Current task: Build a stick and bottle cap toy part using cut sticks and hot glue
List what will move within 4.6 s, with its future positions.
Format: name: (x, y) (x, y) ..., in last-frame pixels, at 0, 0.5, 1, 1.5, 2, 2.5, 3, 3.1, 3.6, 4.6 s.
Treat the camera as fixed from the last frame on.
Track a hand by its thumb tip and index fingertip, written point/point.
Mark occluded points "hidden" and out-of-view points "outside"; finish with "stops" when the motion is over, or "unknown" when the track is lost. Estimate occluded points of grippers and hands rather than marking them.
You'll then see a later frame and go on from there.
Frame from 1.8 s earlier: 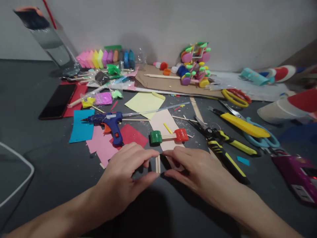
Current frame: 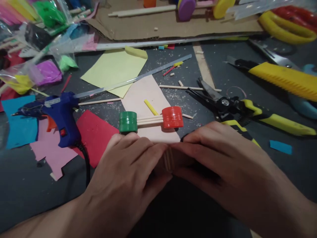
bundle of short wooden sticks: (168, 159) (169, 157) (169, 159) (169, 159) (168, 159) (168, 159) (169, 160) (169, 161) (182, 178) (159, 187)
left hand: (167, 164)/(167, 150) (167, 161)/(164, 151) (170, 161)/(162, 160) (167, 162)/(167, 149) (170, 160)/(167, 152) (167, 164)/(165, 145) (160, 171)/(173, 171) (159, 172)/(171, 173) (168, 186)/(175, 183) (166, 207)/(167, 189)
right hand: (177, 160)/(174, 153) (179, 158)/(175, 155) (177, 154)/(177, 161) (182, 159)/(181, 162) (177, 155)/(172, 157) (173, 166)/(179, 159) (169, 160)/(172, 160) (169, 161)/(173, 159) (185, 188)/(182, 168) unknown

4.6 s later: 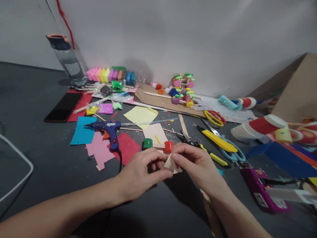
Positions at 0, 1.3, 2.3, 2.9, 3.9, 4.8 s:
bundle of short wooden sticks: (169, 163) (194, 145) (166, 156) (171, 154) (171, 153) (167, 160)
stick axle with green and red bottle caps: (158, 145) (159, 147) (163, 157) stops
left hand: (171, 171)/(171, 167) (152, 151)/(154, 137) (158, 150)/(160, 155) (159, 151)/(160, 155) (169, 168)/(170, 154) (165, 162)/(167, 157)
right hand: (170, 153)/(171, 160) (200, 140)/(200, 143) (169, 154)/(168, 156) (173, 149)/(171, 154) (178, 146)/(174, 151) (174, 157)/(170, 162)

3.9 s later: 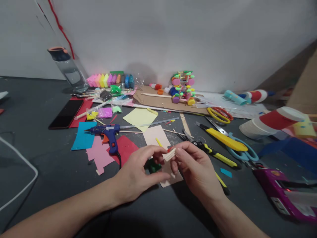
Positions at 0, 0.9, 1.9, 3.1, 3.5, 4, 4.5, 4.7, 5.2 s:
bundle of short wooden sticks: (169, 155) (164, 163) (164, 159) (162, 160) (88, 133) (56, 156) (107, 171) (140, 192) (142, 179)
blue hot glue gun: (110, 134) (110, 134) (110, 134) (110, 134) (110, 134) (110, 120) (171, 91) (171, 119) (227, 123)
left hand: (167, 171)/(168, 156) (162, 165)/(163, 159) (163, 161)/(166, 164) (168, 167)/(167, 164) (94, 134)/(92, 126) (62, 156)/(61, 150) (110, 173)/(112, 170) (143, 195)/(145, 195) (145, 181)/(146, 181)
right hand: (174, 148)/(173, 153) (170, 159)/(167, 164) (169, 161)/(167, 161) (172, 150)/(170, 152) (115, 142)/(123, 142) (110, 134)/(117, 132) (165, 117)/(169, 120) (173, 141)/(182, 145) (205, 136)/(201, 139)

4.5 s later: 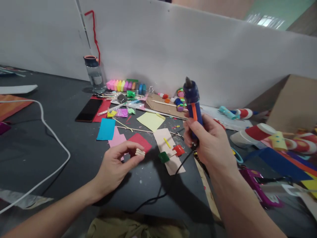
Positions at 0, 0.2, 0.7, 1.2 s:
bundle of short wooden sticks: (140, 153) (162, 169) (160, 163) (163, 155)
blue hot glue gun: (193, 104) (192, 120) (221, 123) (211, 139)
left hand: (143, 154)/(143, 152) (165, 170)/(166, 171) (163, 164)/(163, 165) (165, 156)/(165, 155)
right hand: (185, 119)/(186, 121) (193, 132)/(193, 138) (211, 129)/(206, 133) (209, 145)/(203, 146)

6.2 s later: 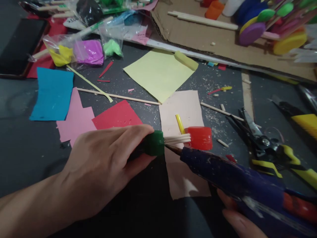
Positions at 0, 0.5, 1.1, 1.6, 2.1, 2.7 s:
blue hot glue gun: hidden hidden hidden (175, 56) (136, 72) hidden
stick axle with green and red bottle caps: (177, 139) (176, 138) (165, 136) (165, 136) (165, 136) hidden
left hand: (155, 151)/(149, 137) (157, 150)/(153, 132) (102, 73)/(133, 99) unknown

